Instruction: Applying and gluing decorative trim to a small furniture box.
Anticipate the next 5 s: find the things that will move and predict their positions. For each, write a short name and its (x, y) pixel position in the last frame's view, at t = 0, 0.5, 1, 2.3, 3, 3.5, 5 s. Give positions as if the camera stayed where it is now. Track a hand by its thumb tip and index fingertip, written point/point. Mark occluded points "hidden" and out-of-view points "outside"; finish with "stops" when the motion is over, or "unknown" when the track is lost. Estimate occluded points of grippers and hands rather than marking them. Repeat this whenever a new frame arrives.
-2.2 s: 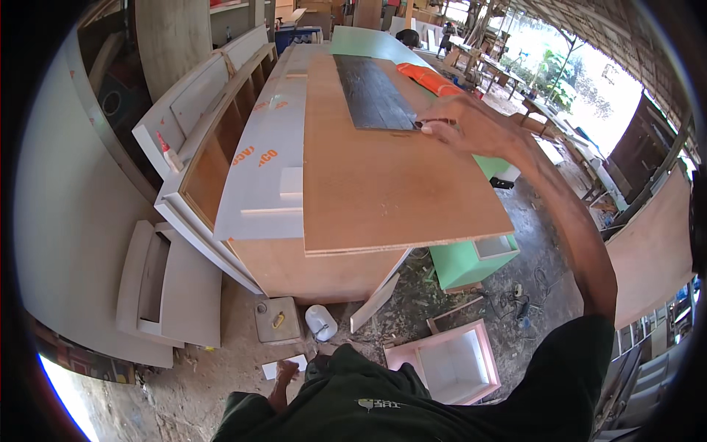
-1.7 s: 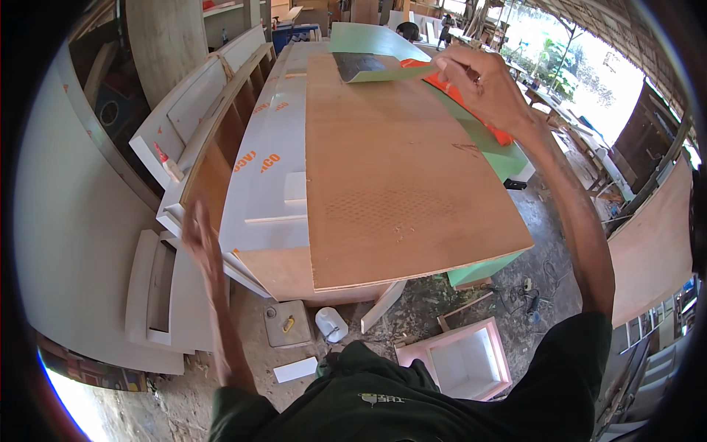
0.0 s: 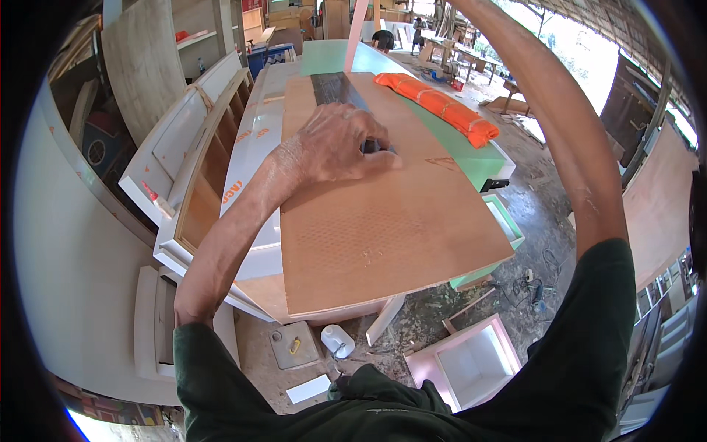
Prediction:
pink edge trim strip: (356, 33) (600, 257) (632, 386) (415, 431) (435, 396) (431, 398) (417, 408)
dark laminate sheet with green face: (337, 93) (359, 134) hidden hidden hidden hidden hidden
left hand: (388, 161)/(380, 150) (309, 123)/(330, 102) (396, 382)/(385, 385) (429, 384)/(429, 387) (437, 386)/(445, 378) (433, 377)/(437, 378) (434, 384)/(437, 389)

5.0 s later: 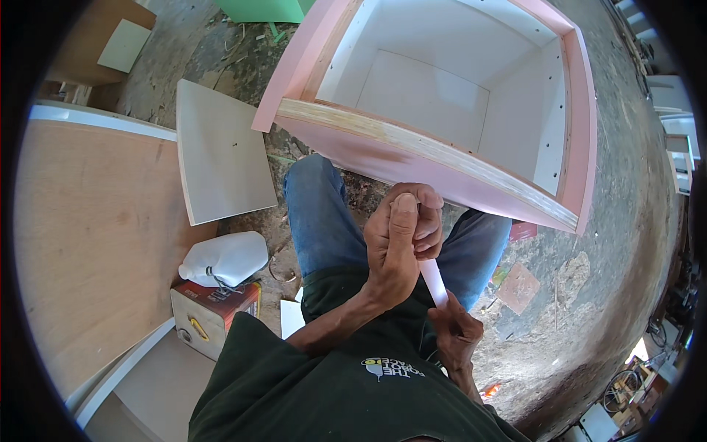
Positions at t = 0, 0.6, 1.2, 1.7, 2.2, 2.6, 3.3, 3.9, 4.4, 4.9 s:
pink edge trim strip: (433, 281) (437, 283) (434, 281) (433, 282) (619, 340) (569, 315) (564, 296) (541, 279) (524, 275) (512, 259)
left hand: (406, 198)/(435, 204) (421, 204)/(447, 205) (416, 207)/(444, 199) (413, 208)/(441, 195) (503, 332)/(531, 237) (508, 320)/(527, 294) (522, 266)/(529, 243) (502, 238)/(512, 221) (496, 244)/(511, 220) (465, 230)/(485, 209)
right hand: (429, 310)/(444, 286) (432, 316)/(447, 294) (431, 320)/(444, 298) (431, 319)/(443, 297) (594, 346)/(596, 321) (614, 313)/(611, 309) (593, 312)/(589, 309) (559, 304)/(555, 298) (523, 300)/(544, 287) (521, 301)/(540, 286)

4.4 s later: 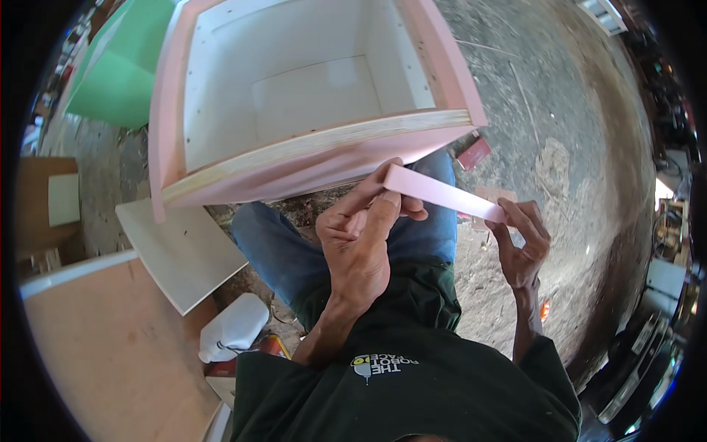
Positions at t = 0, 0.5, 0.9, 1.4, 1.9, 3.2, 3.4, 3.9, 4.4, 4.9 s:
pink edge trim strip: (458, 200) (441, 191) (377, 122) (294, 132) (301, 132) (299, 151) (306, 153) (318, 157) (375, 157) (382, 161)
left hand: (388, 193)/(393, 161) (351, 199)/(361, 169) (197, 230)/(178, 225) (208, 195)/(168, 176) (207, 193)/(179, 177) (191, 204)/(180, 188) (192, 202)/(181, 184) (183, 217)/(173, 189) (242, 203)/(225, 158) (267, 189)/(255, 159)
right hand: (489, 221)/(499, 196) (485, 224)/(491, 199) (437, 176)/(418, 115) (313, 154)/(291, 108) (317, 149)/(297, 108) (313, 163)/(294, 128) (315, 169)/(294, 133) (423, 127)/(417, 70) (496, 111)/(497, 121) (498, 114)/(502, 125)

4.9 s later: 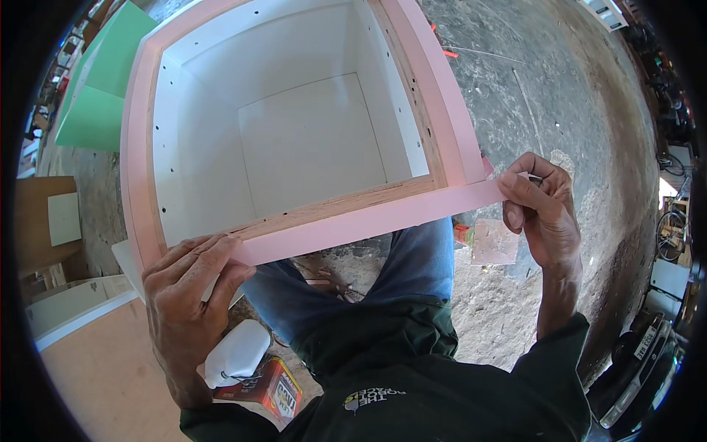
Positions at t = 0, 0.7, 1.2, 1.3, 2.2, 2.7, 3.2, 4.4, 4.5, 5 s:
pink edge trim strip: (370, 221) (359, 223) (271, 249) (273, 249) (454, 195) stops
red-handled snips: (442, 46) (442, 46) (442, 46) (442, 46) (442, 46) (442, 46) (442, 46) (440, 103) (448, 111) (424, 158)
flat metal file: hidden hidden hidden hidden (427, 20) (427, 20) (427, 20) (398, 72) (404, 76) (401, 97)
left hand: (247, 270)/(230, 240) (237, 272)/(217, 239) (179, 291)/(155, 269) (176, 291)/(157, 267) (183, 289)/(141, 244) (444, 167)/(434, 92) (482, 134)/(446, 83) (483, 128)/(433, 93) (481, 122)/(433, 90) (466, 93)/(443, 70)
right hand: (505, 172)/(509, 182) (480, 189)/(487, 152) (491, 196)/(467, 175) (495, 194)/(472, 176) (570, 175)/(580, 144) (479, 170)/(479, 158) (425, 85)/(424, 82) (384, 120)/(383, 117) (384, 117)/(384, 114) (421, 163)/(421, 154)

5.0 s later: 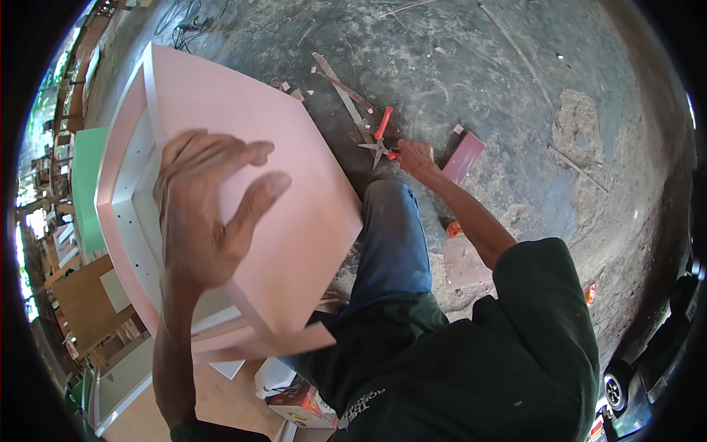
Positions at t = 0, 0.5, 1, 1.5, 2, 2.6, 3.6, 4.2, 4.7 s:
pink edge trim strip: (249, 349) (249, 349) (249, 349) (249, 349) (249, 349) (249, 349) (247, 330) (253, 335) (247, 338)
ballpoint pen: hidden (442, 146) hidden hidden hidden hidden hidden (443, 284) (284, 357)
small square plywood piece: (466, 261) (466, 261) (478, 235) (479, 244) (551, 246) (541, 255) (513, 301) stops
small bottle with red and yellow label: (453, 229) hidden hidden hidden (524, 215) (527, 208) (521, 207) (473, 286) (473, 286)
left hand: (284, 179)/(260, 152) (270, 152)/(255, 131) (286, 135)/(248, 145) (280, 133)/(249, 136) (268, 123)/(247, 128) (194, 203)/(213, 150) (275, 320)/(259, 304) (285, 335)/(266, 320) (284, 337)/(274, 329)
right hand: (402, 157)/(401, 146) (433, 151)/(450, 148) (492, 235)/(468, 236) (469, 221)/(463, 210) (538, 203)/(531, 197) (526, 195)/(519, 190) (532, 194)/(508, 189) (495, 228)/(460, 234) (283, 333)/(267, 313)

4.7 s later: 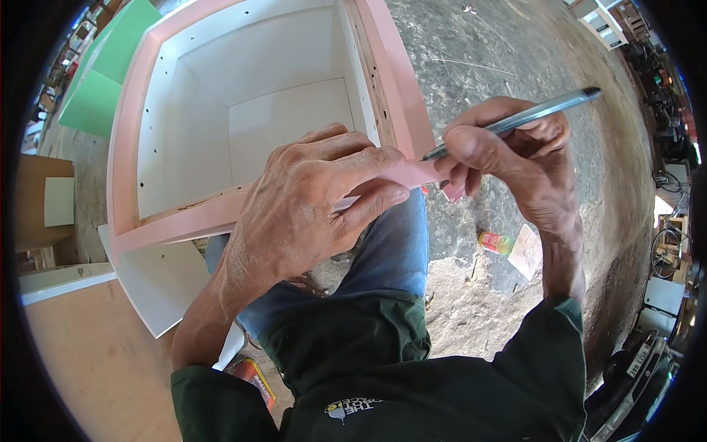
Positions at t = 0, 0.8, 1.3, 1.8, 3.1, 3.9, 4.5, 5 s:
pink edge trim strip: (342, 186) (323, 188) (318, 190) (318, 189) (310, 192) stops
left hand: (399, 191)/(402, 171) (396, 193)/(395, 169) (395, 195)/(395, 168) (393, 192)/(399, 165) (393, 190)/(399, 169) (389, 186)/(394, 159) stops
right hand: (460, 145)/(450, 125) (435, 159)/(430, 153) (429, 158)/(427, 149) (426, 158)/(426, 151) (427, 176)/(431, 165) stops

